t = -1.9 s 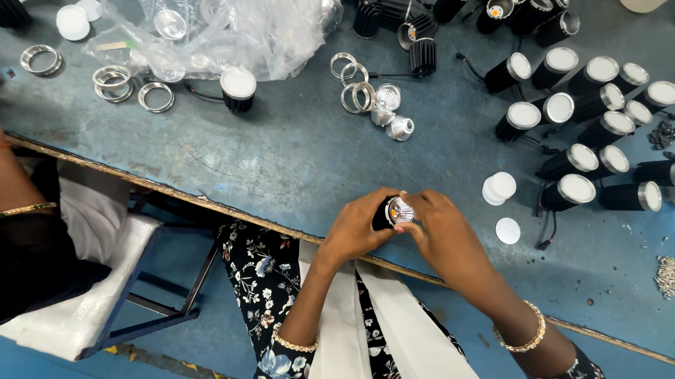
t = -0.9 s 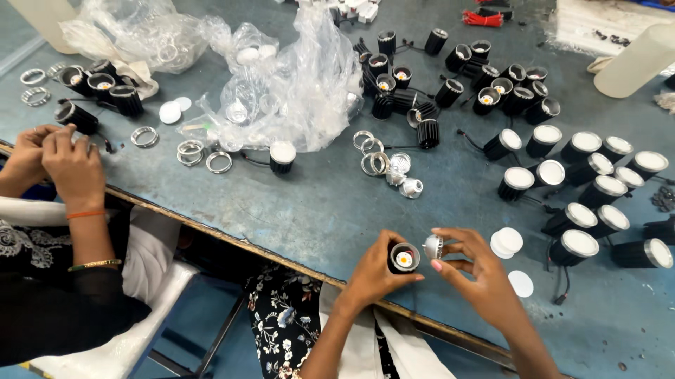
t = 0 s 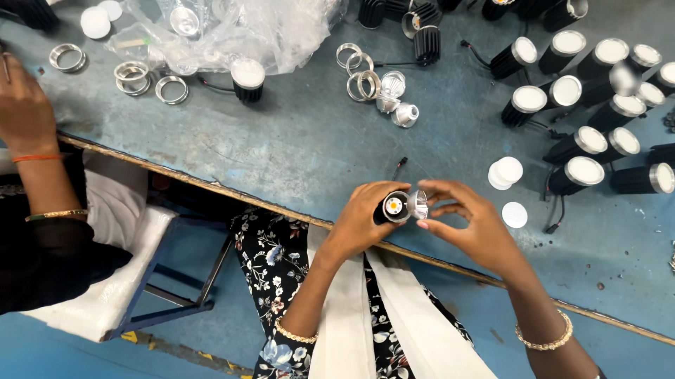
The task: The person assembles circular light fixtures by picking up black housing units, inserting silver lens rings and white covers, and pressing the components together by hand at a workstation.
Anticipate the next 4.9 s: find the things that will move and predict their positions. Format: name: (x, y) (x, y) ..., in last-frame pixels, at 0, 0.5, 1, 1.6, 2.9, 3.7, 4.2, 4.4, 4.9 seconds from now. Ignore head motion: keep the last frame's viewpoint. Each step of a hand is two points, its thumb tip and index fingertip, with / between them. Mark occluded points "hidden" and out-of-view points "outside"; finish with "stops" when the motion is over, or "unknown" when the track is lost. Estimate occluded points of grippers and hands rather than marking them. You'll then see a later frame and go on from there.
silver reflector cone: (419, 204) (404, 206) stops
right hand: (422, 226)/(420, 184) (409, 227)/(400, 192) (408, 225)/(400, 195) (413, 223)/(397, 198) (410, 225)/(400, 199) (405, 226)/(395, 196) stops

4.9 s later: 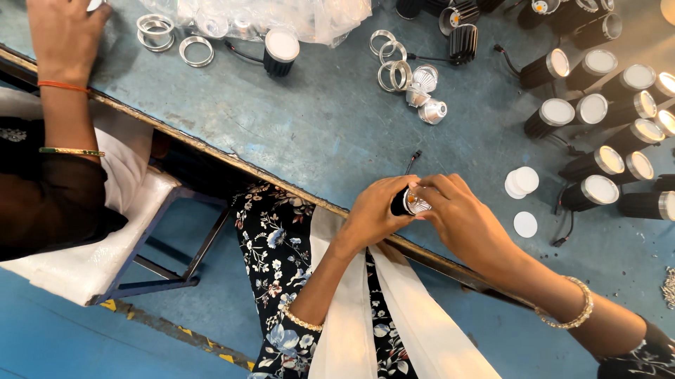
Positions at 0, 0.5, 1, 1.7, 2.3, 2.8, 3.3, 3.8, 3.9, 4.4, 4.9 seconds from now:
black cylindrical LED housing: (403, 202) (402, 201) (401, 201) (404, 199) (406, 199) (408, 198) (408, 199) (413, 200) (413, 199) (628, 188) (652, 251)
silver reflector cone: (419, 201) (418, 201) (419, 199) (443, 208) (450, 194) stops
left hand: (417, 217)/(415, 177) (416, 217)/(414, 176) (416, 216)/(413, 178) (413, 219)/(415, 185) (416, 215)/(415, 183) (415, 214)/(416, 182) (416, 211)/(415, 182) (423, 215)/(421, 180) (423, 216)/(418, 177) (424, 221)/(394, 150) (418, 204)/(401, 151)
right hand: (422, 219)/(413, 193) (421, 220)/(411, 195) (426, 217)/(415, 187) (437, 223)/(438, 193) (430, 223)/(438, 196) (405, 233)/(406, 205) (410, 231)/(405, 206) (424, 217)/(441, 212) (413, 222)/(430, 201) (569, 209)/(633, 191) (616, 244)/(670, 245)

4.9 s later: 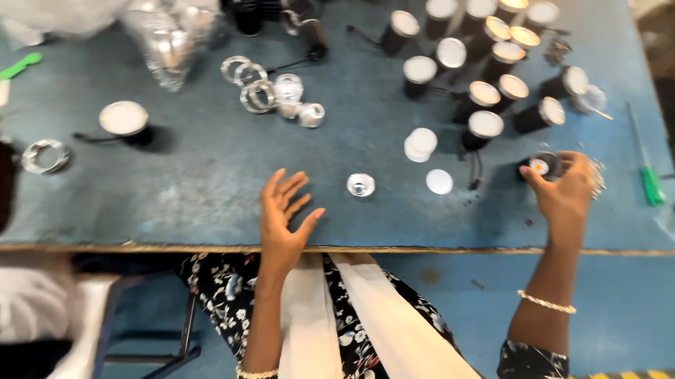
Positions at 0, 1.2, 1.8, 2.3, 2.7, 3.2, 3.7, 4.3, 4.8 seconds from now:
silver reflector cone: (361, 185) (361, 185) (361, 185) (361, 185) (361, 185) (361, 185) (361, 185) (338, 196) (330, 202)
black cylindrical LED housing: (312, 39) (319, 174) (317, 207) (309, 211) stops
left hand: (321, 212)/(281, 169) (312, 225)/(256, 176) (308, 224)/(286, 173) (322, 221)/(305, 187) (318, 221)/(302, 190) (324, 219)/(307, 189) (329, 220)/(310, 191) (323, 220)/(304, 190) (321, 222)/(303, 190)
right hand: (519, 169)/(561, 153) (314, 198)/(318, 156) (305, 228)/(311, 188) (316, 249)/(307, 212) (323, 244)/(314, 221) (327, 246)/(313, 213) (342, 213)/(330, 175) (345, 204)/(321, 185) (329, 225)/(318, 191)

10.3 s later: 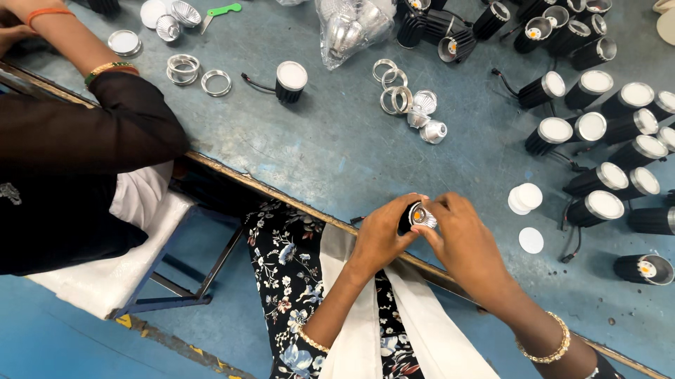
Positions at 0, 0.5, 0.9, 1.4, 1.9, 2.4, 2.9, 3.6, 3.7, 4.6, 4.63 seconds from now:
white round cover disc: (528, 196) (528, 196) (528, 196) (528, 196) (528, 196) (528, 196) (528, 196) (528, 196) (528, 196) (487, 121) (479, 110)
right hand: (417, 231)/(424, 201) (421, 234)/(414, 205) (417, 236)/(416, 203) (432, 230)/(426, 197) (426, 230)/(417, 198) (428, 232)/(418, 199) (426, 229)/(417, 203) (498, 187)/(520, 159) (512, 190)/(535, 164) (511, 100)/(487, 103) (491, 91)/(472, 94)

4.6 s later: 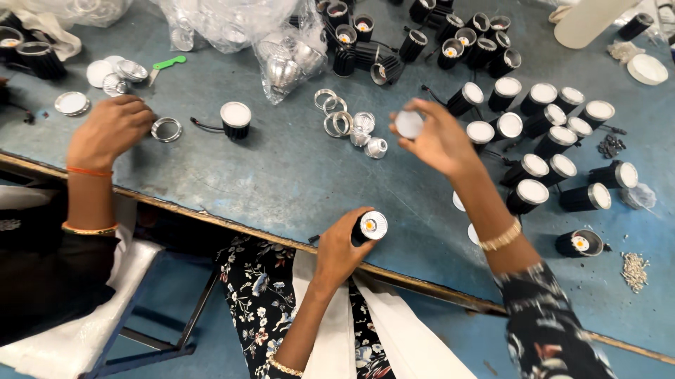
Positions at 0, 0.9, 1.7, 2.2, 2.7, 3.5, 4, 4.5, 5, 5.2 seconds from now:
white round cover disc: (409, 124) hidden (412, 208) (394, 213) (391, 214) (389, 214) (385, 212) (386, 221) stops
silver lens ring: (334, 106) (381, 188) (390, 215) (390, 215) (390, 216) (389, 215) (385, 214) (386, 221) stops
right hand: (420, 106)/(406, 110) (388, 179)/(396, 174) (423, 204)/(405, 197) (398, 222)/(395, 211) (396, 227)/(393, 218) (398, 229)/(391, 214) (397, 226)/(386, 210) (406, 237)/(394, 225) (410, 242)/(391, 224) (411, 236)/(393, 220)

